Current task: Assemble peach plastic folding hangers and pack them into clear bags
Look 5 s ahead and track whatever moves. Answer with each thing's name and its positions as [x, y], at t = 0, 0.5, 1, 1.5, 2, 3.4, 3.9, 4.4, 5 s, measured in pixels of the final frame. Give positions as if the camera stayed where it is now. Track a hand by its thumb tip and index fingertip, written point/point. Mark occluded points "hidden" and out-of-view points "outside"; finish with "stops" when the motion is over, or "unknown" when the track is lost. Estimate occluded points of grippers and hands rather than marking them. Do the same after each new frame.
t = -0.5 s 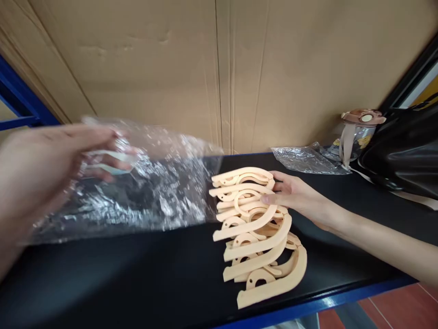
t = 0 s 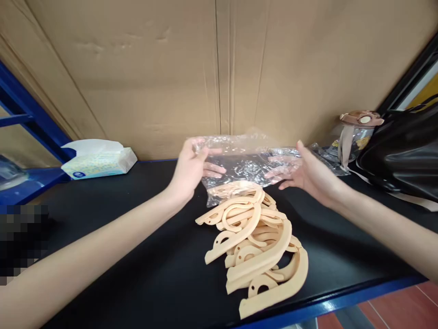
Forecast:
clear plastic bag: [246, 164] [269, 150] [289, 136] stops
peach folding hanger: [236, 224] [236, 224] [225, 216] [251, 147] [244, 152] [217, 151] [213, 160] [223, 164] [236, 133]
peach hanger arm: hidden hidden hidden hidden hidden hidden hidden [255, 157] [247, 150]
left hand: [209, 148]/[210, 142] [211, 196]/[205, 188] [211, 212]/[197, 223] [218, 125]/[216, 133] [224, 130]/[219, 140] [209, 144]/[211, 139] [222, 140]/[224, 150] [229, 136]/[218, 154] [224, 130]/[226, 139]

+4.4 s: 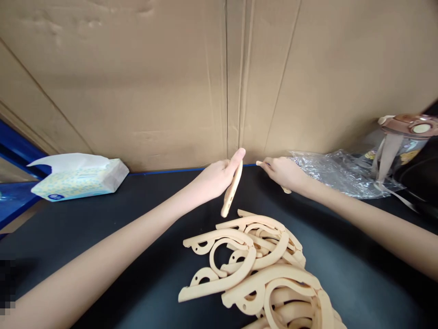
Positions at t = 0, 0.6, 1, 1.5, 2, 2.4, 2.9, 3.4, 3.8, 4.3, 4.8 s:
peach folding hanger: [233, 186] [250, 146] [253, 143] [253, 147] [255, 168] [278, 154] [246, 151] [239, 163] hidden hidden hidden
peach hanger arm: hidden hidden hidden hidden hidden hidden hidden hidden [275, 153] [270, 171] [267, 172]
left hand: [244, 157]/[228, 181] [236, 148]/[240, 160] [234, 148]/[239, 157] [232, 150]/[237, 159] [243, 155]/[238, 172] [238, 169]/[236, 182] [234, 149]/[244, 167] [238, 158]/[239, 170] [224, 152]/[221, 165] [220, 178]/[217, 167] [222, 188]/[218, 177]
right hand: [261, 163]/[267, 172] [253, 144]/[249, 145] [261, 140]/[254, 142] [263, 143]/[249, 143] [269, 158]/[263, 158] [265, 144]/[265, 153] [270, 134]/[284, 130] [254, 164]/[249, 167] [269, 138]/[263, 146] [286, 177]/[280, 179] [278, 182]/[275, 184]

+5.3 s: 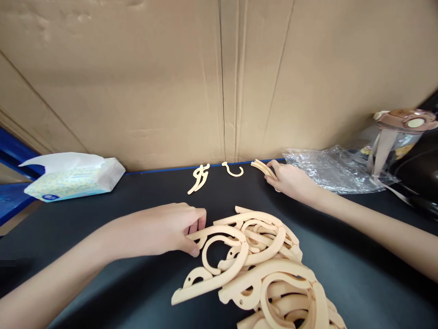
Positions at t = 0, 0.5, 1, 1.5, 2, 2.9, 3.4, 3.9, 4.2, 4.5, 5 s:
peach folding hanger: [219, 259] [213, 236] [261, 162] [314, 140] [231, 140] [217, 179] [205, 166] [205, 163] [221, 166] [235, 149] [238, 147]
peach hanger end piece: hidden hidden hidden [201, 155] [196, 165] [189, 180] stops
peach hanger arm: hidden hidden hidden hidden hidden hidden [272, 153] [273, 171] stops
left hand: [200, 248]/[195, 240] [212, 197]/[207, 204] [232, 130]/[223, 150] [203, 150]/[197, 167] [212, 149]/[224, 168] [226, 185]/[231, 177] [207, 180]/[209, 181] [207, 159]/[206, 172] [221, 158]/[222, 159] [225, 155]/[233, 163] [235, 160]/[238, 158]
right hand: [269, 176]/[270, 171] [256, 170]/[266, 166] [250, 134]/[242, 135] [265, 125]/[267, 134] [260, 134]/[271, 132] [245, 164]/[246, 164] [268, 146]/[270, 151] [258, 166]/[270, 162] [229, 166]/[231, 173] [242, 150]/[244, 152] [243, 147]/[244, 150]

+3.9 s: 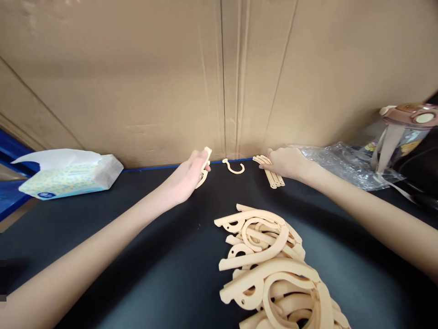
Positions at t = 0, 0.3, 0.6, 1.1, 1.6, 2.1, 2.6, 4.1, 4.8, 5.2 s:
peach folding hanger: [205, 160] [223, 163] [237, 144] [241, 143] [241, 138] [293, 167] [253, 158] hidden hidden hidden
peach hanger end piece: [202, 180] [202, 180] [202, 180] [202, 180] [202, 180] [202, 180] [202, 180] [202, 180] [205, 167] [195, 167]
peach hanger end piece: [196, 178] [196, 178] [196, 178] [196, 178] [196, 178] [196, 178] [196, 178] [196, 178] [199, 168] [189, 171]
peach hanger hook: hidden hidden hidden hidden hidden [246, 176] [229, 175] stops
peach hanger end piece: hidden hidden hidden hidden hidden hidden hidden [180, 179] [185, 168] [175, 181]
peach hanger arm: hidden hidden hidden hidden hidden hidden hidden [286, 152] [279, 169] [271, 160]
left hand: [207, 155]/[206, 169] [223, 154]/[223, 156] [227, 151]/[235, 159] [237, 156]/[240, 155] [231, 153]/[226, 176] [240, 166]/[239, 180] [231, 153]/[223, 176] [188, 166]/[181, 172] [205, 176]/[207, 166] [231, 185]/[232, 166]
right hand: [259, 163]/[272, 159] [231, 163]/[232, 170] [245, 146]/[246, 148] [246, 143]/[247, 146] [258, 132]/[257, 133] [259, 136]/[260, 152] [271, 122]/[272, 124] [281, 153]/[283, 153] [285, 173]/[277, 173] [260, 178]/[262, 161]

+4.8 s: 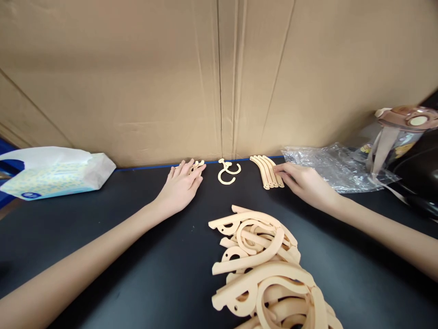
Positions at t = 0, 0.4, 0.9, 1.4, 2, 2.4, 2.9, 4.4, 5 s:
peach folding hanger: [249, 242] [249, 242] [249, 242] [253, 200] [268, 169] [300, 156] [224, 142] [220, 174] [233, 144]
peach hanger end piece: [200, 167] [181, 176] stops
peach hanger hook: [232, 169] [232, 169] [231, 167] [229, 170] [226, 172] stops
peach hanger end piece: [194, 168] [175, 178] stops
peach hanger end piece: [179, 168] [164, 182] stops
left hand: [200, 176]/[203, 166] [226, 186]/[228, 166] [233, 179]/[236, 179] [231, 159]/[233, 171] [231, 141]/[221, 162] [194, 159]/[182, 175] [219, 153]/[218, 173] [215, 156]/[216, 168] [227, 151]/[217, 175]
right hand: [281, 174]/[274, 174] [256, 178]/[258, 162] [243, 209]/[245, 199] [245, 167]/[249, 176] [244, 147]/[243, 152] [275, 111]/[264, 118] [266, 123]/[281, 117] [255, 152]/[265, 160] [247, 140]/[245, 144]

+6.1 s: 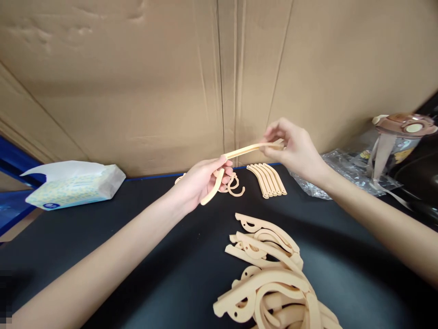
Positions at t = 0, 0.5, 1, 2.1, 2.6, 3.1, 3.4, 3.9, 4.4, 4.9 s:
peach folding hanger: [236, 155] [239, 173] hidden hidden hidden hidden hidden hidden hidden hidden
peach folding hanger: hidden [262, 249] [262, 249] [256, 245] [277, 233] [303, 202] [314, 180] [233, 158] [224, 168] [222, 186]
peach hanger end piece: hidden hidden [168, 180] [169, 190] stops
peach hanger arm: hidden hidden [281, 158] [280, 178] stops
left hand: [230, 158]/[231, 168] [234, 163]/[233, 181] [178, 165]/[178, 170] [246, 249]/[238, 233] [245, 189]/[245, 193] [239, 167]/[229, 184] [194, 162]/[190, 176] [234, 184]/[230, 187] [223, 204]/[238, 174] [225, 209]/[233, 192]
right hand: [262, 148]/[262, 139] [244, 174]/[245, 183] [280, 153]/[283, 151] [257, 251]/[263, 242] [252, 190]/[256, 191] [256, 168]/[257, 175] [274, 133]/[267, 140] [272, 142]/[286, 138] [253, 168]/[245, 161] [263, 152]/[260, 165]

